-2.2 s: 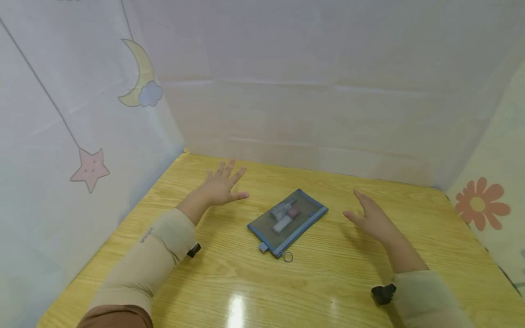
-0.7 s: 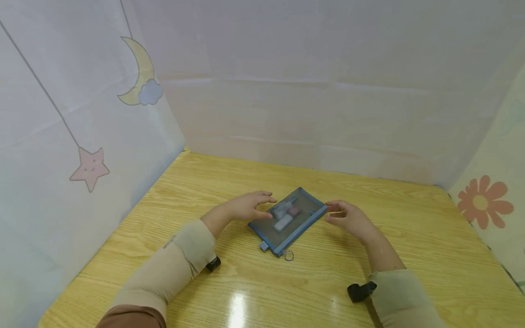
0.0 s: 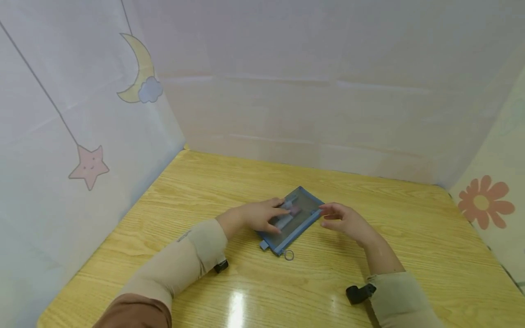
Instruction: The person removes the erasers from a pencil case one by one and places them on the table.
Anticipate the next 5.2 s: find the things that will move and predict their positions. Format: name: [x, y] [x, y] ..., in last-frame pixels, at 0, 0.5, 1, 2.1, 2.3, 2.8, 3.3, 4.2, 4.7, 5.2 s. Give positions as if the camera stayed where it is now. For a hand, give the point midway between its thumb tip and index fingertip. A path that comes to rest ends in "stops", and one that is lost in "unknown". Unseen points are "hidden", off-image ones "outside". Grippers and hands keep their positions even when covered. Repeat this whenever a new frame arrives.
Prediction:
blue mesh zipper pencil case: [290, 220] [291, 219] [288, 213] hidden hidden hidden [284, 211] stops
right hand: [327, 216] [326, 216] [325, 217] [310, 231] [308, 234] [305, 243] [307, 244] [308, 240] [308, 236] [310, 231]

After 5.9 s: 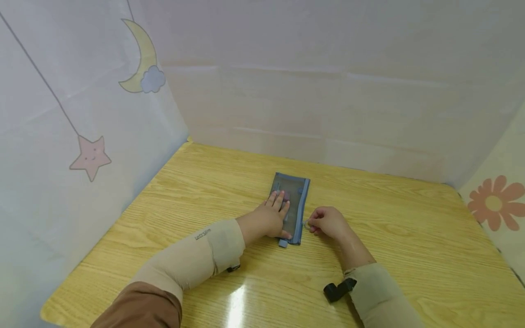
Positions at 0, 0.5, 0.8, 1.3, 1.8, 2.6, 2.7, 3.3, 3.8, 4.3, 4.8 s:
right hand: [316, 223] [315, 230] [315, 231] [315, 231] [314, 230] [316, 226] [316, 225] [318, 217] [319, 215] [320, 212] [321, 209]

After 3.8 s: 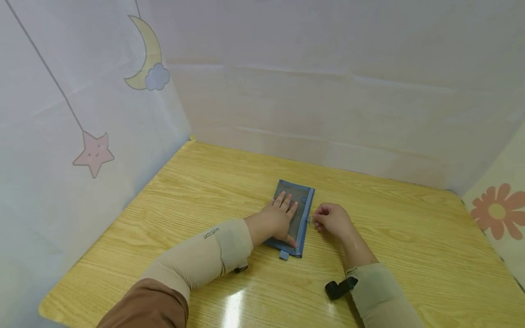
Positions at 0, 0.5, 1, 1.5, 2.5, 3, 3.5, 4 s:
right hand: [321, 218] [322, 215] [323, 212] [323, 210] [325, 203] [326, 201] [327, 199] [329, 196]

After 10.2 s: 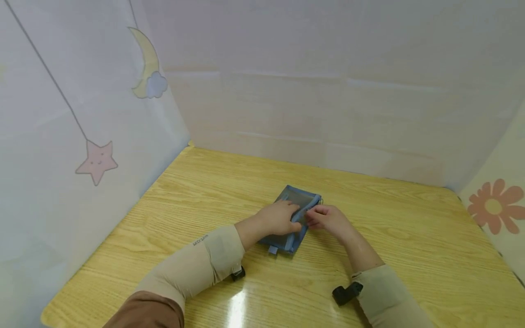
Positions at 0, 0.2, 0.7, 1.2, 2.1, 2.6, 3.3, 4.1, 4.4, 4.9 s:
left hand: [306, 217] [305, 215] [301, 206] [298, 202] [285, 193] [289, 189] [294, 190] [296, 191] [297, 192] [299, 196]
right hand: [312, 216] [311, 223] [310, 238] [310, 245] [304, 246] [304, 247] [304, 227] [312, 212] stops

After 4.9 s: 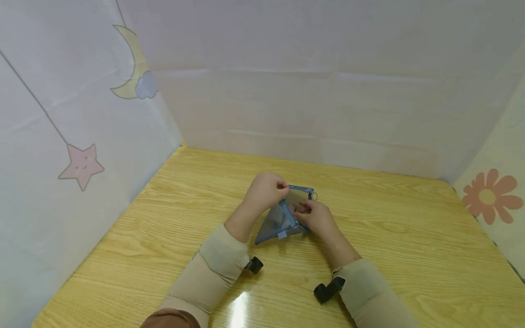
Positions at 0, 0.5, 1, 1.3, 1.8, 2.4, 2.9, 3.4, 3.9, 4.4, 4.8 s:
pink eraser: [292, 209] [292, 210] [292, 211] [292, 211] [290, 211] [294, 208] [308, 201] [338, 194] [346, 203] [345, 211] [344, 214]
right hand: [303, 209] [294, 216] [296, 215] [297, 216] [296, 215] [301, 212] [314, 202] [344, 195] [354, 204] [352, 211] [351, 214]

